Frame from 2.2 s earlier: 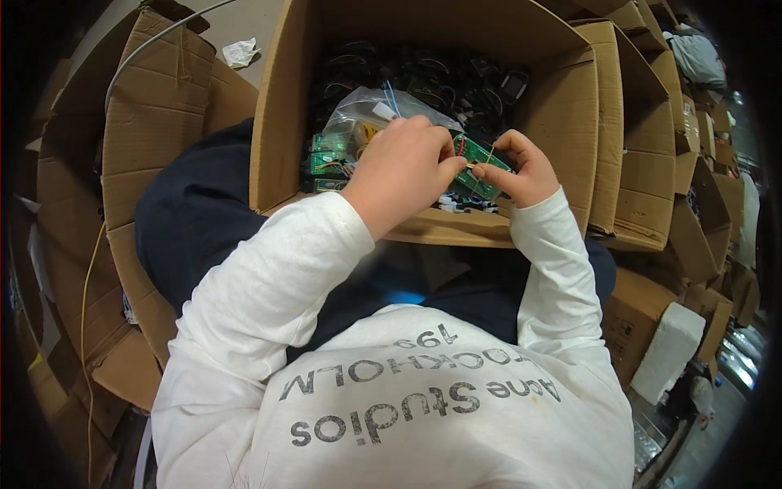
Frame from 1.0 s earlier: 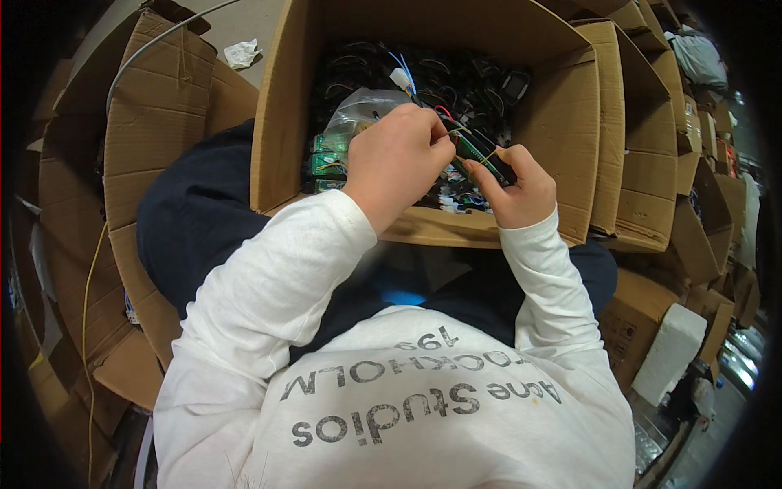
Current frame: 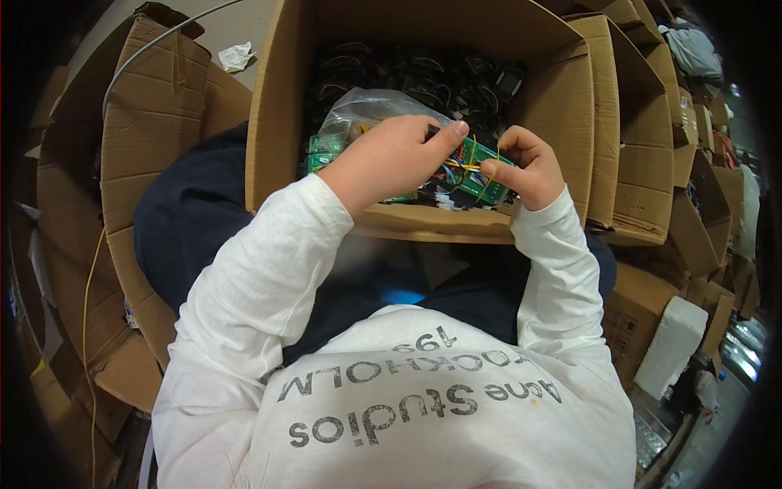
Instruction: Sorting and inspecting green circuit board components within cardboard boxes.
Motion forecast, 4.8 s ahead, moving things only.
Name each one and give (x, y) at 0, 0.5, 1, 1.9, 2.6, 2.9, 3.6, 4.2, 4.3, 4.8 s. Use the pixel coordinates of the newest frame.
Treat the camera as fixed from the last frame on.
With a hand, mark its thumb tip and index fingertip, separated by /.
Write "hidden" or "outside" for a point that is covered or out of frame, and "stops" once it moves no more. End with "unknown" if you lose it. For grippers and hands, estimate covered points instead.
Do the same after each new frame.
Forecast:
green circuit board module with wires: (472, 169) (484, 148) (626, 108) hidden hidden hidden hidden hidden hidden hidden
green circuit board module with wires: hidden hidden hidden hidden hidden hidden (481, 77) (505, 103) (496, 117) (511, 148)
yellow rubber band: (479, 161) (486, 147) hidden hidden hidden hidden hidden hidden hidden hidden
left hand: (464, 132)/(441, 150) (468, 121)/(458, 132) (468, 169)/(467, 121) (445, 249)/(450, 231) (440, 256)/(452, 224) (440, 252)/(450, 221) (445, 243)/(451, 226) (475, 220)/(464, 179) (488, 192)/(469, 136) (467, 120)/(460, 114)
right hand: (484, 167)/(502, 159) (523, 136)/(502, 128) (647, 137)/(628, 117) (395, 159)/(389, 155) (403, 130)/(392, 117) (471, 79)/(472, 70) (456, 93)/(480, 62) (519, 88)/(515, 84) (530, 103)/(519, 98) (561, 120)/(534, 117)

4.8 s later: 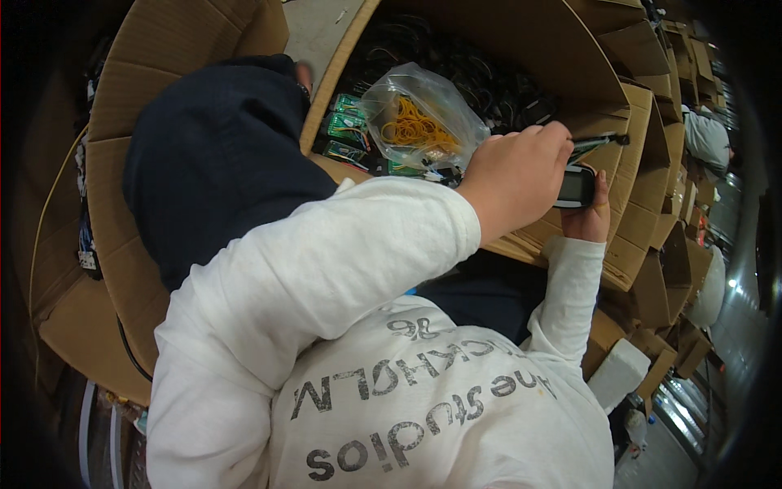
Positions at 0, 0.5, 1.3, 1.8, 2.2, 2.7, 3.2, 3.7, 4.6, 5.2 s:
green circuit board module with wires: (569, 187) (554, 184) (570, 177) (532, 223) (610, 207) (543, 208) (538, 241) (591, 179) hidden hidden
yellow rubber band: hidden hidden (571, 231) (547, 231) (598, 195) (572, 227) (543, 236) (591, 178) hidden hidden
left hand: (569, 159)/(556, 147) (543, 171)/(528, 146) (578, 193)/(549, 181) (513, 231)/(513, 205) (605, 224)/(591, 210) (538, 228)/(520, 198) (530, 252)/(522, 224) (550, 193)/(554, 153) (472, 255)/(478, 235) (464, 258)/(470, 238)
right hand: (607, 176)/(584, 163) (602, 174)/(568, 154) (592, 195)/(575, 146) (560, 232)/(562, 156) (647, 196)/(613, 145) (545, 223)/(564, 171) (557, 263)/(547, 237) (615, 190)/(598, 182) (417, 151)/(413, 138) (436, 112)/(439, 108)

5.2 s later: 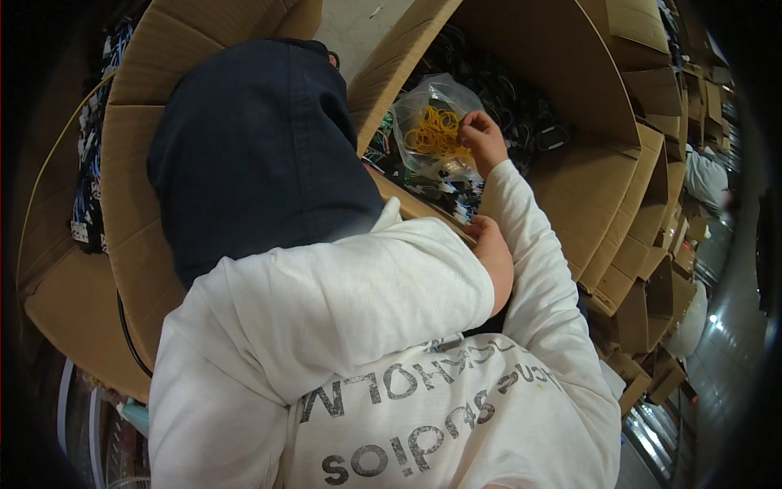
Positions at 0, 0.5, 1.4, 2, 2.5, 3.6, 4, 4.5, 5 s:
green circuit board module with wires: hidden hidden (498, 101) (503, 103) (635, 151) (567, 182) (577, 192) (582, 208) (562, 231)
yellow rubber band: (462, 127) hidden hidden hidden hidden (578, 224) (589, 231) (582, 244) (584, 235)
left hand: (475, 274)/(481, 255) (479, 275)/(491, 251) (473, 275)/(482, 247) (475, 272)/(484, 248) (492, 272)/(494, 246) (566, 203)/(552, 180) (569, 210)/(550, 179) (579, 220)/(555, 192) (554, 243)/(530, 215)
right hand: (462, 127)/(464, 123) (573, 152)/(572, 152) (487, 106)/(507, 103) (496, 109)/(504, 108) (627, 169)/(620, 169) (573, 198)/(567, 177) (602, 206)/(590, 182) (609, 218)/(581, 182) (580, 250)/(591, 195)

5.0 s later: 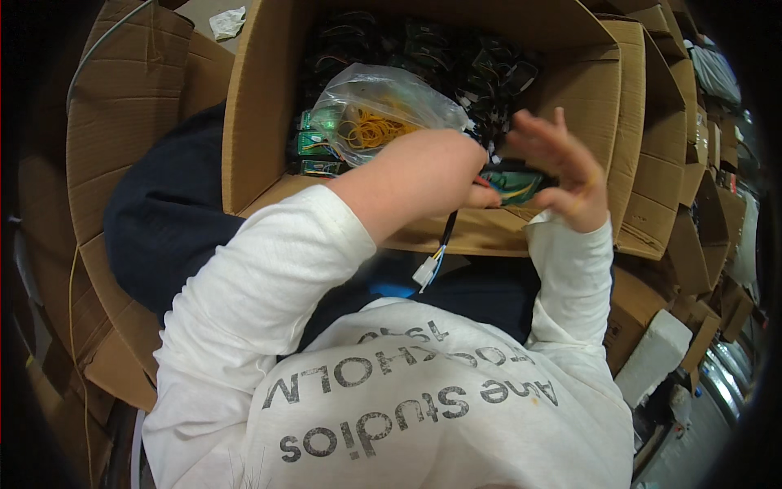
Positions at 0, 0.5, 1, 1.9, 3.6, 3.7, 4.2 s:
green circuit board module with wires: (511, 185) (553, 210) (515, 181) hidden hidden hidden hidden
yellow rubber band: (552, 179) (558, 168) (508, 173) hidden hidden hidden hidden
left hand: (500, 204)/(463, 178) (522, 236)/(504, 196) (514, 211)/(468, 199) (467, 250)/(470, 241) (425, 258)/(439, 232) (430, 258)/(442, 229) (433, 257)/(440, 229)
right hand: (534, 203)/(531, 124) (589, 121)/(557, 120) (531, 202)/(555, 130) (647, 142)/(640, 131) (451, 59)/(448, 44) (484, 55)/(506, 38) (475, 63)/(488, 42)

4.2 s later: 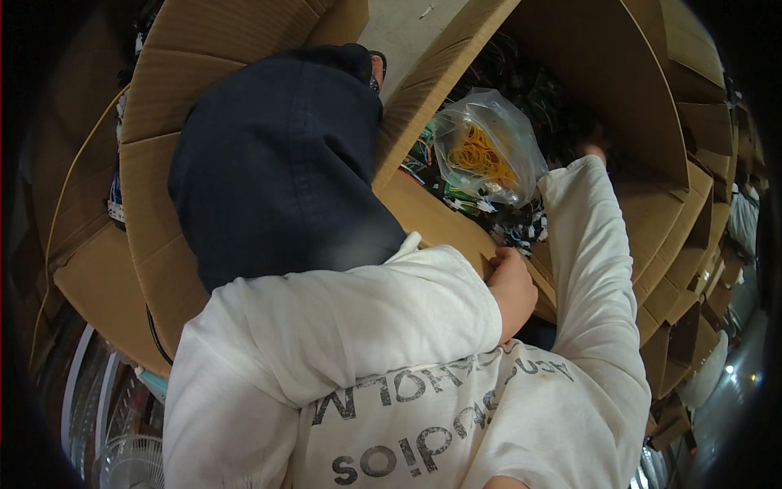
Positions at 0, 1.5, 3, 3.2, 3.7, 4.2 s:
green circuit board module with wires: (589, 132) (635, 250) (628, 276) (627, 278) (646, 274) (630, 291)
yellow rubber band: hidden hidden hidden hidden (650, 287) (636, 313)
left hand: (504, 309)/(518, 286) (633, 259)/(623, 230) (611, 299)/(610, 272) (604, 298)/(606, 271) (628, 292)/(626, 277) (609, 300)/(603, 280)
right hand: (588, 137)/(608, 126) (655, 273)/(653, 253) (654, 290)/(648, 275) (655, 288)/(648, 273) (654, 295)/(667, 274) (656, 327)/(696, 297)

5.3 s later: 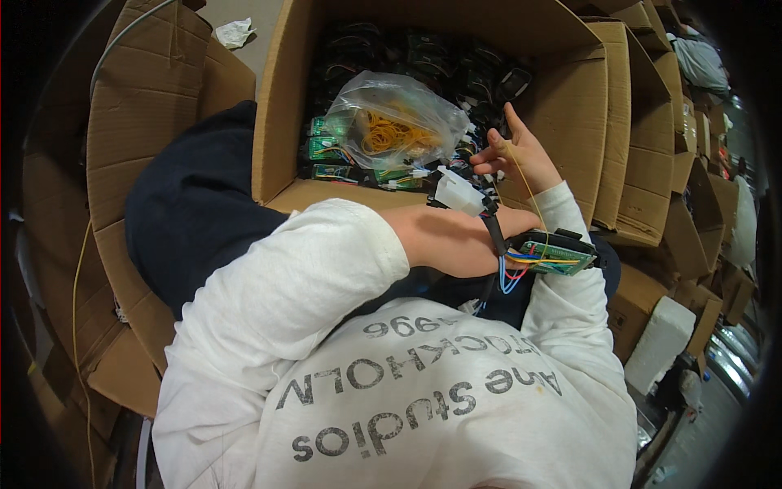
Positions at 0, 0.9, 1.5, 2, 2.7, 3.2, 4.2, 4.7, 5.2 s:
green circuit board module with wires: (552, 253) (511, 152) (515, 189) (656, 175) hidden hidden hidden hidden hidden
green circuit board module with wires: hidden hidden hidden hidden hidden hidden hidden outside (469, 107)
yellow rubber band: (530, 196) (508, 153) (513, 189) hidden hidden hidden hidden hidden hidden
left hand: (521, 265)/(533, 239) (507, 165)/(499, 167) (483, 227)/(487, 216) (474, 229)/(476, 216) (475, 234)/(471, 223) (462, 246)/(464, 229) (432, 234)/(436, 212) (435, 236)/(439, 211) (503, 134)/(492, 139)
right hand: (494, 129)/(509, 111) (533, 155)/(597, 82) (518, 208)/(501, 138) (661, 167)/(648, 155) (404, 157)/(399, 149) (408, 117)/(404, 114) (373, 55)/(389, 32) outside (536, 142)/(517, 131)

